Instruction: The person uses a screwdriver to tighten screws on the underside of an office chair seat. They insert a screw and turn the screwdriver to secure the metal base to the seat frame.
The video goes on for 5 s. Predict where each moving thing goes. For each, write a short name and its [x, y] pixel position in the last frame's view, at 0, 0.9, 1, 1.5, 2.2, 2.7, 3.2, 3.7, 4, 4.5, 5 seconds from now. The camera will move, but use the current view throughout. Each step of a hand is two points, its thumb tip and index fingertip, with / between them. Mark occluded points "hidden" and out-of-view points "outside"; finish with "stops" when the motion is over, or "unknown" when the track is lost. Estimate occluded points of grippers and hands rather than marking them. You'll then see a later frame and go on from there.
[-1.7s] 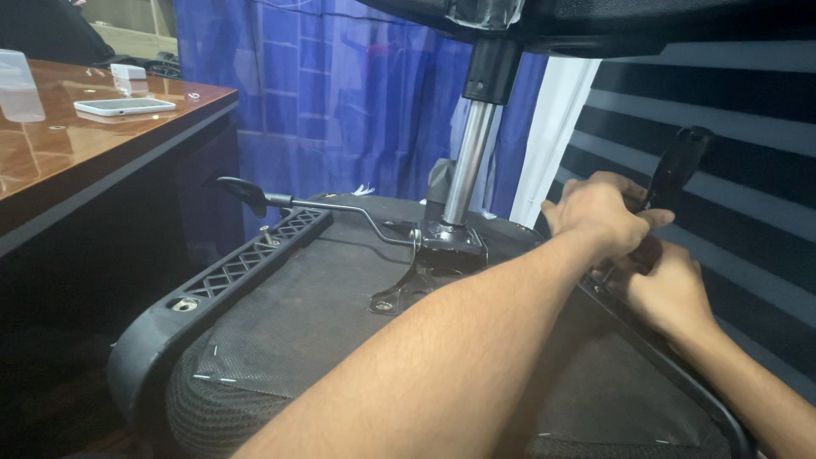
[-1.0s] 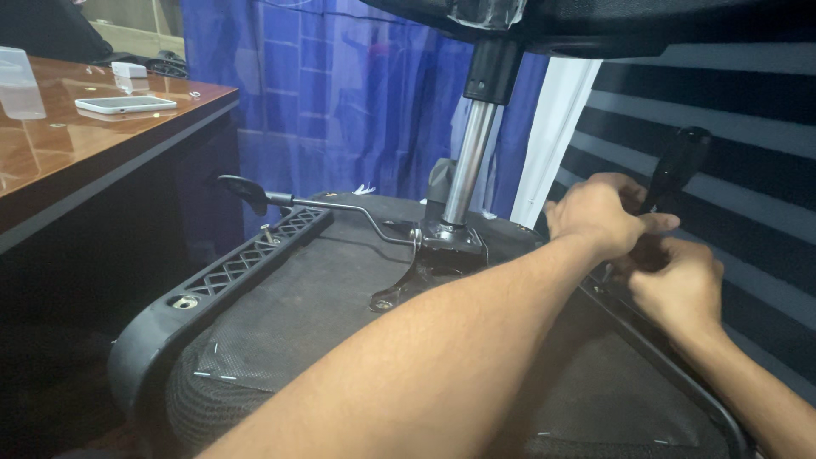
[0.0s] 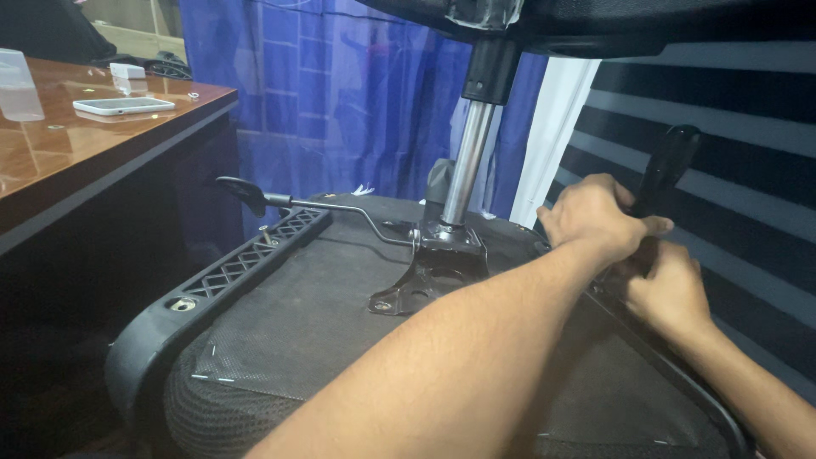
left hand: [668, 230]/[624, 206] [655, 203]/[649, 182] [638, 218]/[633, 203] [662, 220]/[642, 196] [668, 206]/[651, 200] [662, 219]/[637, 203] [679, 224]/[642, 203] [668, 208]/[659, 201] [665, 218]/[654, 209] [677, 232]/[634, 205] [658, 214]/[653, 209]
right hand: [630, 281]/[630, 259] [629, 277]/[615, 255] [633, 267]/[630, 243] [639, 274]/[631, 255] [636, 279]/[625, 251] [639, 278]/[627, 250] [643, 274]/[649, 257] [634, 272]/[633, 256] [639, 277]/[644, 254] [630, 274]/[635, 264] [636, 278]/[632, 255]

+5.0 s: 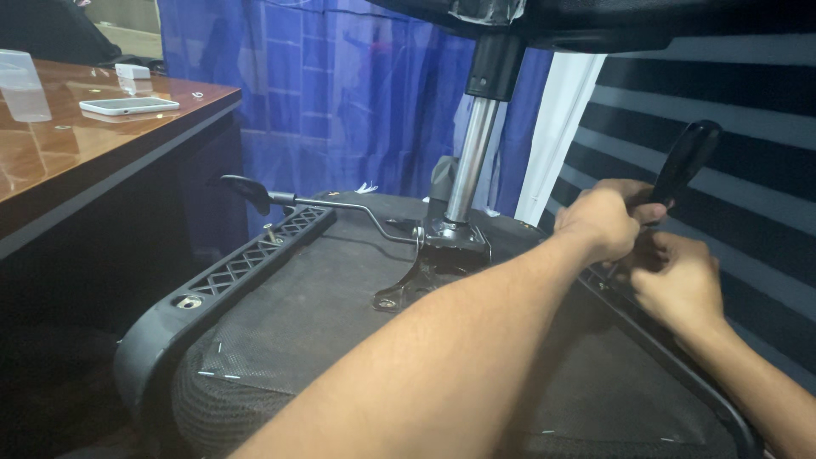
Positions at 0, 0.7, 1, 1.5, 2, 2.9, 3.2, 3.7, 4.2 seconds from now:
black-handled screwdriver: [663, 191] [655, 189] [674, 188] [670, 191] [665, 191] [664, 192] [664, 193] [672, 194] [647, 186]
left hand: [660, 211]/[655, 206] [670, 228]/[637, 212] [662, 204]/[658, 212] [654, 226]/[660, 207] [680, 232]/[639, 210] [680, 224]/[640, 198] [679, 237]/[636, 202] [668, 216]/[659, 203] [664, 224]/[625, 204]
right hand: [639, 275]/[634, 252] [638, 273]/[635, 257] [638, 273]/[638, 256] [616, 273]/[626, 266] [612, 271]/[631, 269] [643, 275]/[637, 262] [636, 276]/[641, 259] [640, 280]/[632, 261] [634, 269]/[636, 250]

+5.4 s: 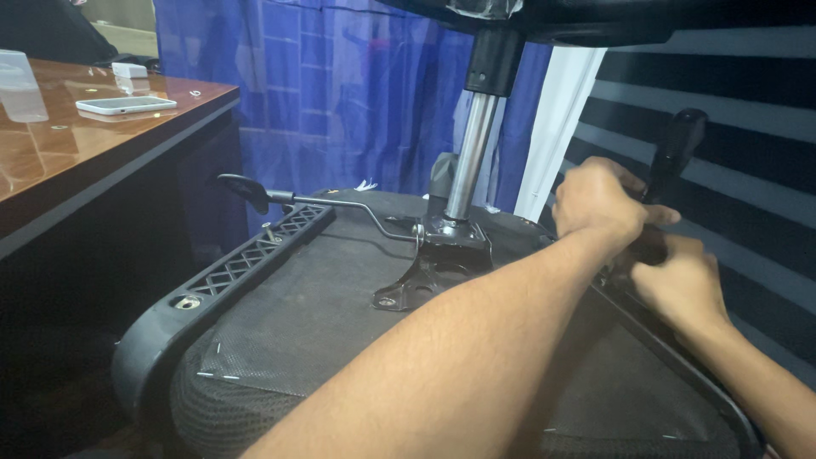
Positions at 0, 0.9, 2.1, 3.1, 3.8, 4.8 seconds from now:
black-handled screwdriver: [659, 182] [676, 187] [653, 179] [648, 186] [645, 183] [633, 187]
left hand: [674, 225]/[638, 194] [679, 213]/[671, 192] [668, 210]/[641, 183] [604, 310]/[594, 283] stops
right hand: [642, 273]/[644, 261] [623, 260]/[617, 264] [665, 118]/[702, 118] [662, 130]/[696, 130] [661, 121]/[665, 122] [639, 132]/[672, 125]

